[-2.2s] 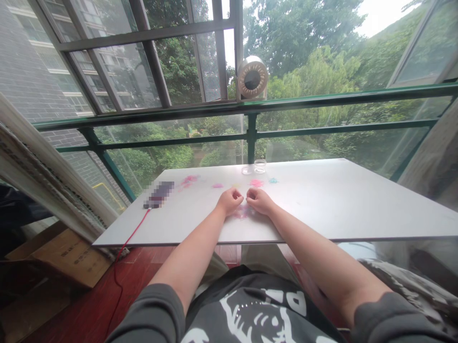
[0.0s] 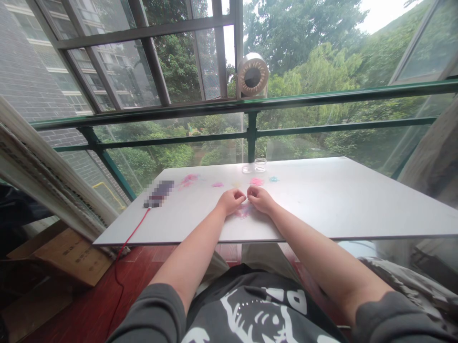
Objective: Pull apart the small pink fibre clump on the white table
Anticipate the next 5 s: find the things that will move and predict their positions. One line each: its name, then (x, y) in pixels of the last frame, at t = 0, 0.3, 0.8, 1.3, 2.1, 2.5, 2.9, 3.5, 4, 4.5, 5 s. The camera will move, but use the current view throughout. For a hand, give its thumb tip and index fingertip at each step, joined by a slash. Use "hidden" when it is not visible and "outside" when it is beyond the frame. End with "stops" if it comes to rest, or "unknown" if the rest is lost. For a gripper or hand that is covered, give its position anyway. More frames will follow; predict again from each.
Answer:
small pink fibre tuft: (247, 196) (247, 196) (247, 197) (247, 197) (246, 196) (244, 197) (245, 197) (245, 196) (244, 195) (225, 188) (209, 186)
left hand: (245, 198)/(244, 200) (244, 198)/(243, 199) (245, 198)/(244, 199) (246, 199)/(243, 200) (244, 198)/(241, 198) (244, 200)/(242, 199) (242, 197)/(243, 196) (245, 197)/(243, 196) (243, 196)/(241, 194) (224, 189)/(223, 189) (210, 189)/(210, 188)

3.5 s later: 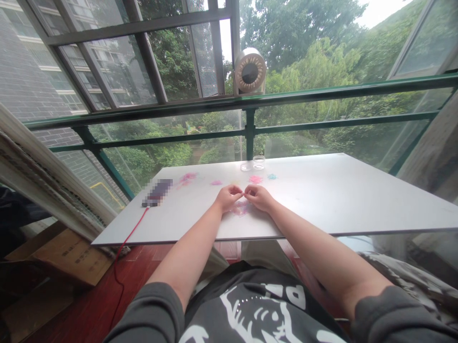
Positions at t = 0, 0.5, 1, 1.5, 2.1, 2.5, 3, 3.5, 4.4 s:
small pink fibre tuft: (243, 193) (242, 193) (223, 186) (207, 184) (213, 185) (212, 182) (217, 182) stops
left hand: (243, 195)/(241, 194) (241, 194)/(240, 192) (223, 187)/(222, 187) (208, 187)/(208, 186) (214, 189)/(214, 187) (212, 187)/(215, 184) (214, 190)/(215, 185) (223, 186)/(223, 183) (237, 200)/(239, 199)

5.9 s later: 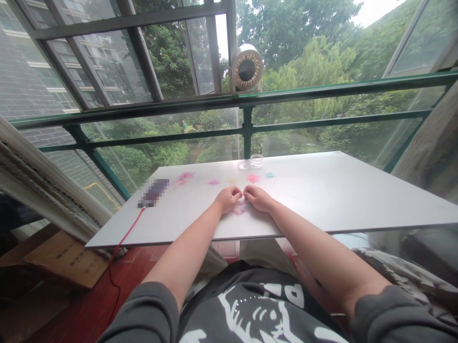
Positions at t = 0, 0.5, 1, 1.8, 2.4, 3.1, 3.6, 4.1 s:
right hand: (246, 195)/(245, 198) (246, 194)/(246, 196) (247, 196)/(246, 196) (244, 199)/(245, 198) (246, 204)/(247, 204) (243, 195)/(244, 201) (254, 189)/(254, 193) (255, 187)/(262, 193)

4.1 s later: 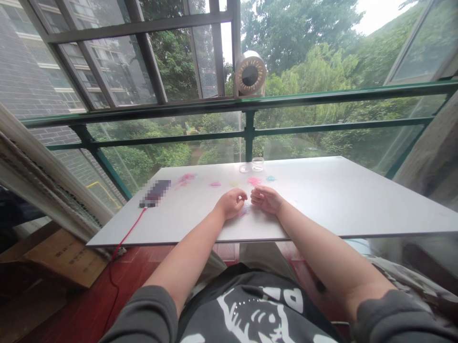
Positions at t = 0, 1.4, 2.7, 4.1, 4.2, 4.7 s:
small pink fibre tuft: (246, 197) (241, 198) (244, 197) (233, 190) (232, 190) (229, 189)
left hand: (242, 201)/(247, 201) (241, 197)/(238, 204) (241, 199)/(245, 200) (232, 191)/(232, 191) (231, 190)/(230, 191) (228, 189)/(229, 189)
right hand: (256, 190)/(263, 196) (249, 192)/(254, 197) (251, 189)/(254, 191) (248, 193)/(252, 195) stops

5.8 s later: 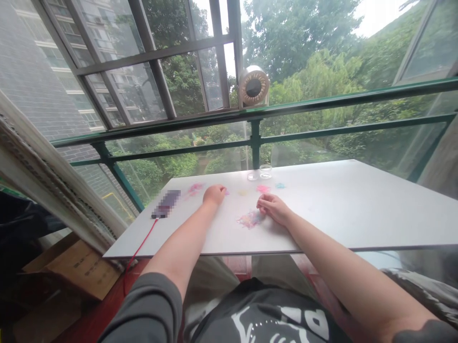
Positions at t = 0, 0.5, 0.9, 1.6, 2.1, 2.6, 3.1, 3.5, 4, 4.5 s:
small pink fibre clump: hidden hidden hidden hidden hidden hidden hidden (252, 219) (254, 211) (252, 210)
left hand: (226, 190)/(227, 191) (223, 190)/(224, 189) (222, 193)/(223, 192) (221, 191)/(224, 191) (217, 189)/(223, 188) (219, 198)/(218, 194) (220, 193)/(220, 190) (249, 211)/(253, 209) (251, 210)/(252, 211) (249, 205)/(250, 207)
right hand: (258, 202)/(261, 204) (257, 202)/(261, 205) (256, 203)/(260, 206) (257, 203)/(260, 206) (257, 203)/(260, 205) (257, 203)/(260, 205) (258, 203)/(261, 206) (262, 201)/(262, 205) (257, 211)/(255, 211) (259, 209)/(257, 211)

